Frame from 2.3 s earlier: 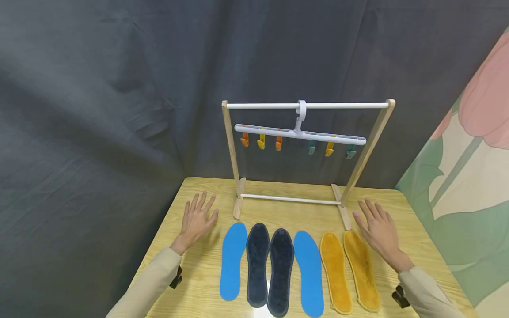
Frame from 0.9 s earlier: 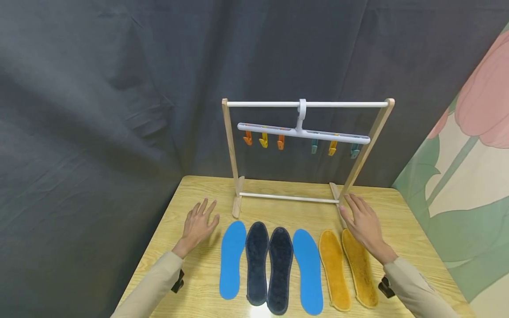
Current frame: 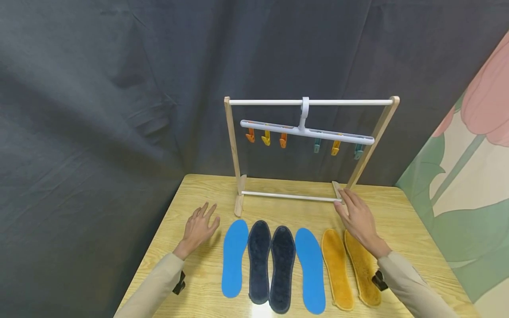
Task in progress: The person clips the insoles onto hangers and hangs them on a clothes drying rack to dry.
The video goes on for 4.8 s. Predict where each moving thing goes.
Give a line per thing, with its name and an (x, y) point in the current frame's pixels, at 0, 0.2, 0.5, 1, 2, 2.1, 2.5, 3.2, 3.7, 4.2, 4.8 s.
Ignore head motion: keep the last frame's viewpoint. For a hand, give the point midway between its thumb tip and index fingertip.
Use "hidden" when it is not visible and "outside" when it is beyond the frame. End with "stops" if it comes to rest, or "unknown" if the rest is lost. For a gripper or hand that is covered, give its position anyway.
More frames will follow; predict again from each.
left hand: (223, 211) (224, 212) (224, 213) (224, 214) (229, 221) (229, 222) (226, 222) (229, 226) (229, 226) (230, 226) (236, 228)
right hand: (343, 197) (341, 196) (336, 196) (328, 195) (315, 186) (313, 185) (305, 183) (298, 178) (292, 174) (288, 170) (285, 163)

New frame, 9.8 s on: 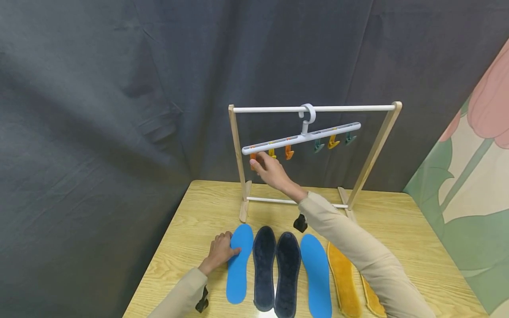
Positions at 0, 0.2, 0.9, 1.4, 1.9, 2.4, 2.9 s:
blue insole: (239, 262) (239, 261) (235, 258) (234, 257) (235, 252) (238, 244) (244, 235)
left hand: (242, 242) (241, 240) (237, 233) (237, 230) (238, 226) (241, 220) (245, 213)

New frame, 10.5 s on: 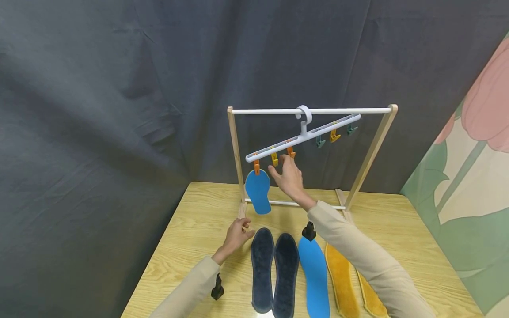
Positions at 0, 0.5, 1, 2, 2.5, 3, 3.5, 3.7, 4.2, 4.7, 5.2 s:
dark navy fleece insole: (262, 269) (262, 269) (262, 269) (262, 269) (262, 269) (262, 268) (260, 265) (260, 265) (259, 261) (258, 257) (259, 251)
left hand: (259, 226) (259, 233) (262, 239) (264, 244) (262, 240) (262, 243) (262, 240) (262, 238) (261, 232) (261, 230) (263, 224)

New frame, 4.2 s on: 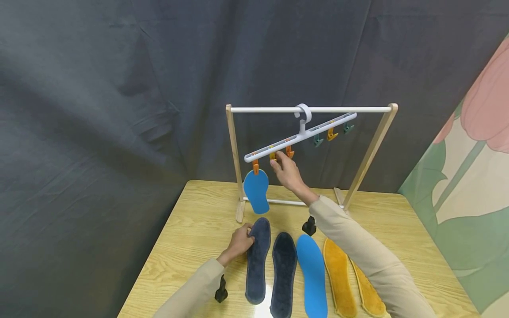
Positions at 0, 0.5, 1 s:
dark navy fleece insole: (257, 261) (257, 257) (257, 250)

